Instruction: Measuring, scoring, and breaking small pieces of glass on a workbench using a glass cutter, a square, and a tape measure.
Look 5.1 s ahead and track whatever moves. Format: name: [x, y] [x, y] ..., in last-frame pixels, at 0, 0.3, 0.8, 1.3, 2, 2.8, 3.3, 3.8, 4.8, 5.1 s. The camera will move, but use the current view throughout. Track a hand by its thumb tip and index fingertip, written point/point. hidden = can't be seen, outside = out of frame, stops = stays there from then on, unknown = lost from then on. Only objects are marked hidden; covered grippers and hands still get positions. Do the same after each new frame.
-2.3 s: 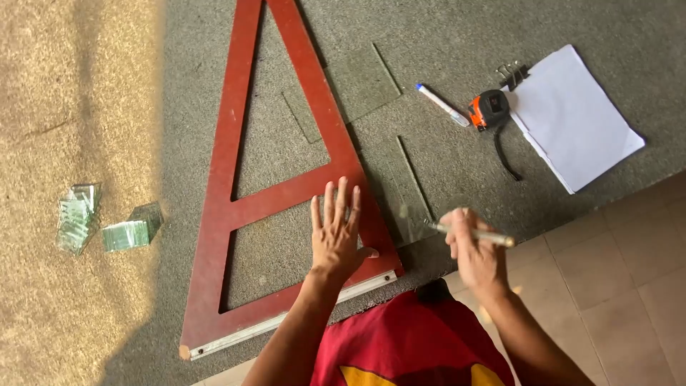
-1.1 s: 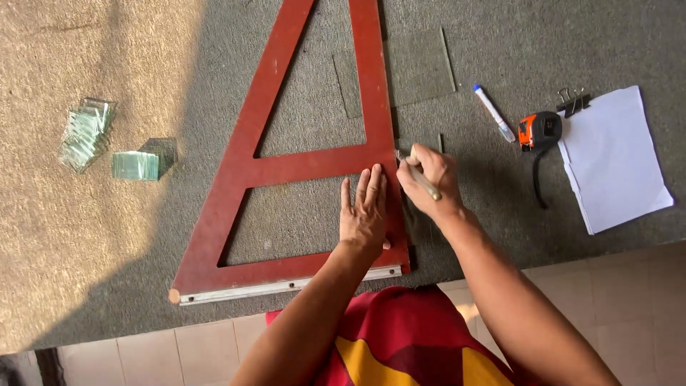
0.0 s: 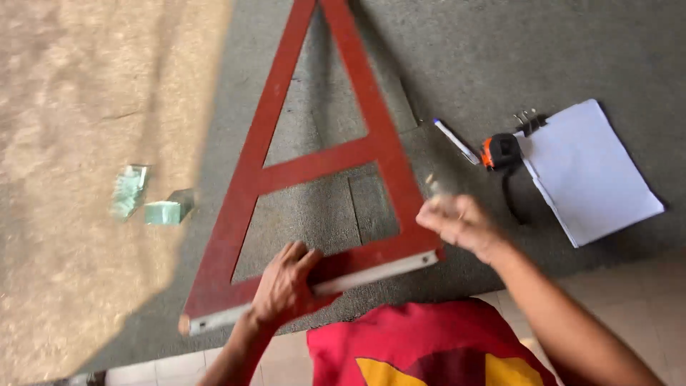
red triangular square: [316, 164] [361, 73] [478, 37] [468, 55] [487, 66] stops
glass cutter with brass ball end: [439, 198] [491, 137] [561, 78] [566, 44] [464, 259] [446, 266] [423, 246] [420, 254] [460, 240] [412, 283]
scored clear glass pane: [381, 209] [381, 209] [381, 209] [381, 235] [394, 231] [380, 237] [370, 231] [371, 235] [356, 234] [355, 235]
left hand: [336, 296]/[318, 265] [378, 201]/[355, 170] [354, 209]/[347, 214] [370, 254]/[349, 269] [369, 246]/[375, 253] [352, 253]/[360, 260] [319, 270]/[362, 268] [369, 253]/[393, 280] [335, 274]/[365, 273] [351, 266]/[365, 289]
right hand: [420, 218]/[425, 223] [460, 137]/[467, 137] [546, 46]/[556, 62] [565, 54]/[563, 87] [460, 260]/[461, 266] [443, 267]/[442, 271] [399, 253]/[410, 269] [397, 256]/[402, 275] [453, 238]/[459, 238] [407, 282]/[406, 286]

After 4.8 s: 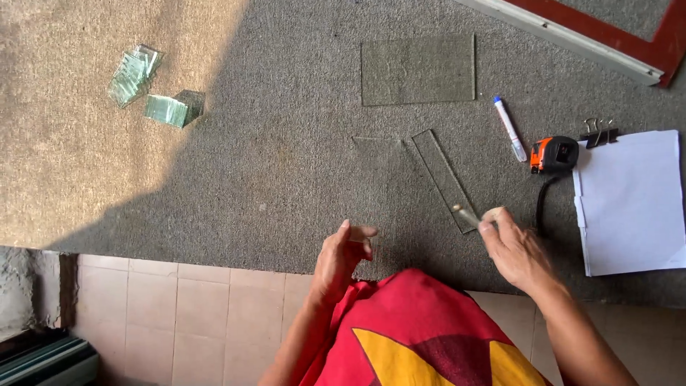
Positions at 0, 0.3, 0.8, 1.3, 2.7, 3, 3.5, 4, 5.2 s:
glass cutter with brass ball end: [482, 227] [419, 255] [415, 248] [415, 251] [416, 252] [411, 254] [423, 239] [417, 232] [428, 205]
scored clear glass pane: [377, 188] [376, 188] [374, 188] [375, 187] [377, 190] [375, 190] [373, 193] [374, 205] [400, 196]
left hand: [344, 222]/[374, 231] [363, 219]/[370, 245] [364, 220]/[365, 250] [366, 219]/[369, 250] [367, 220]/[366, 249] [364, 219]/[365, 251] [364, 223]/[364, 255] [369, 232]/[369, 262] [359, 187]/[374, 201]
right hand: [477, 223]/[481, 225] [414, 252]/[411, 256] [409, 246]/[412, 253] [407, 245]/[411, 253] [413, 243]/[415, 257] [407, 245]/[411, 259] [415, 226]/[412, 243] [388, 241]/[398, 252] [404, 205]/[406, 221]

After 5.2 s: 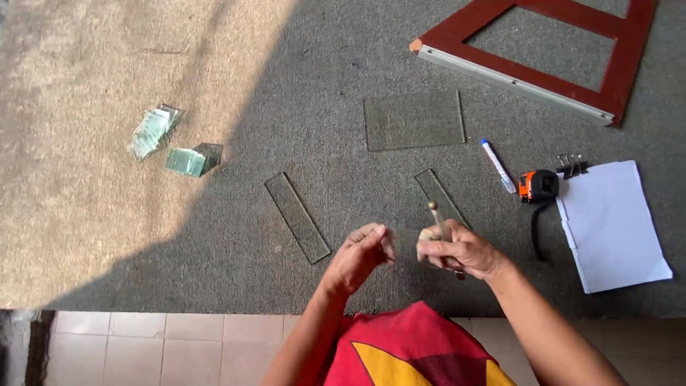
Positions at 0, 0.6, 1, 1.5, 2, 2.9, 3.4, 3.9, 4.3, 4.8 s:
glass cutter with brass ball end: [444, 236] [494, 196] [494, 196] [494, 196] [494, 196] [494, 196] [493, 194] [426, 251] [423, 254] [422, 256]
scored clear glass pane: [413, 231] [378, 219] [382, 248] [355, 271] [355, 268] [351, 264] [365, 241] [369, 248] stops
left hand: [377, 225]/[390, 237] [366, 209]/[379, 217] [359, 231]/[384, 263] [379, 262]/[395, 291] [376, 264]/[391, 287] [338, 246]/[348, 278] [343, 244]/[360, 270] [344, 237]/[365, 258] [349, 241]/[367, 261] [352, 243]/[370, 264]
right hand: [420, 238]/[423, 253] [458, 196]/[446, 211] [410, 248]/[420, 273] [412, 276]/[414, 302] [411, 275]/[411, 299] [370, 221]/[369, 245] [463, 196]/[471, 184] [430, 246]/[426, 252] [422, 255]/[414, 260] [421, 257]/[417, 265]

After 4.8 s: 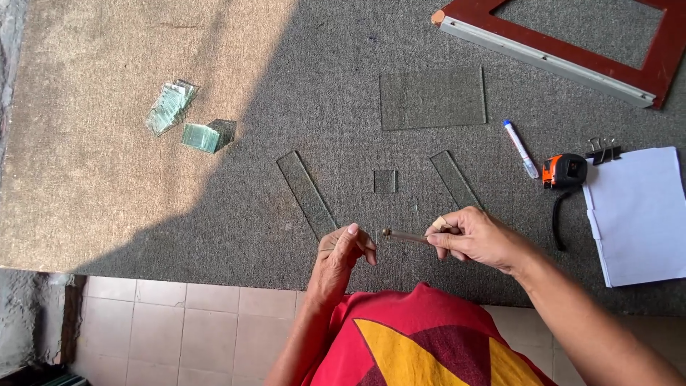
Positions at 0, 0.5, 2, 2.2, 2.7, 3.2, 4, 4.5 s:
glass cutter with brass ball end: [429, 239] [427, 242] [419, 247] [418, 247] [423, 241] [420, 251] [418, 250] [437, 244]
scored clear glass pane: [378, 231] [375, 231] [369, 232] [370, 232] [367, 231] [372, 233] [367, 234] [344, 229]
left hand: [358, 223]/[375, 245] [355, 224]/[372, 245] [345, 225]/[367, 250] [344, 225]/[366, 249] [344, 224]/[364, 248] [348, 226]/[368, 251] [345, 227]/[364, 252] [343, 221]/[357, 248]
right hand: [428, 240]/[424, 248] [424, 242]/[428, 257] [415, 246]/[416, 259] [415, 247]/[416, 259] [418, 241]/[424, 259] [410, 249]/[425, 269] [413, 251]/[421, 270] [431, 248]/[435, 257]

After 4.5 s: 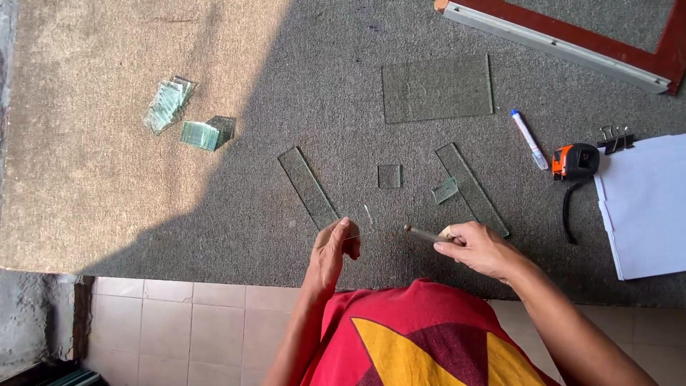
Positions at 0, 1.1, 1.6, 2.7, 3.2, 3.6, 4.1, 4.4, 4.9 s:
glass cutter with brass ball end: [445, 240] [453, 216] [440, 224] [230, 141] [325, 183] [387, 211] [451, 239] [443, 234] [441, 212]
scored clear glass pane: [349, 226] [358, 221] [360, 224] hidden hidden hidden [387, 237] [379, 237] [368, 234]
left hand: [348, 218]/[363, 245] [354, 217]/[363, 242] [358, 220]/[367, 242] [154, 151]/[197, 176] unknown
right hand: [438, 244]/[442, 253] [458, 204]/[440, 207] [450, 211]/[427, 216] [224, 151]/[224, 166] unknown

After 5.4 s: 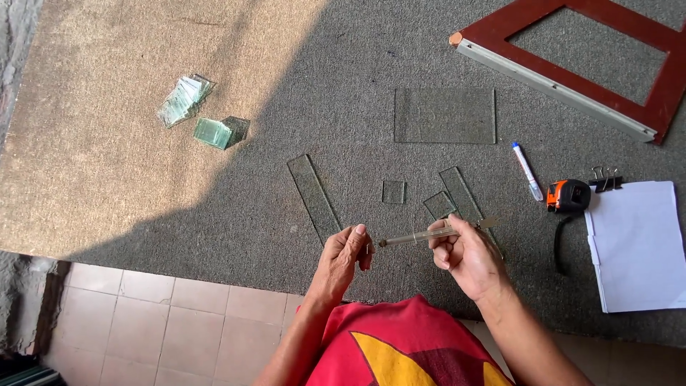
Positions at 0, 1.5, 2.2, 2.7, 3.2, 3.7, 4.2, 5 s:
glass cutter with brass ball end: [435, 233] [450, 206] [408, 190] [374, 211] [363, 219] [385, 225] [420, 252] [407, 251]
scored clear glass pane: [367, 244] [396, 236] [356, 222] [353, 218] [349, 225] [290, 194] [207, 128] hidden
left hand: [365, 225]/[375, 254] [400, 238]/[389, 226] [356, 212]/[350, 215] [338, 201]/[347, 211] [342, 213]/[339, 215] [302, 198]/[295, 171] [211, 133]/[195, 111] [298, 176]/[277, 168]
right hand: [454, 217]/[432, 227] [425, 211]/[439, 192] [386, 206]/[396, 189] [360, 232]/[364, 205] [344, 244]/[352, 206] [361, 240]/[371, 206] [403, 252]/[411, 243] [389, 252]/[395, 247]

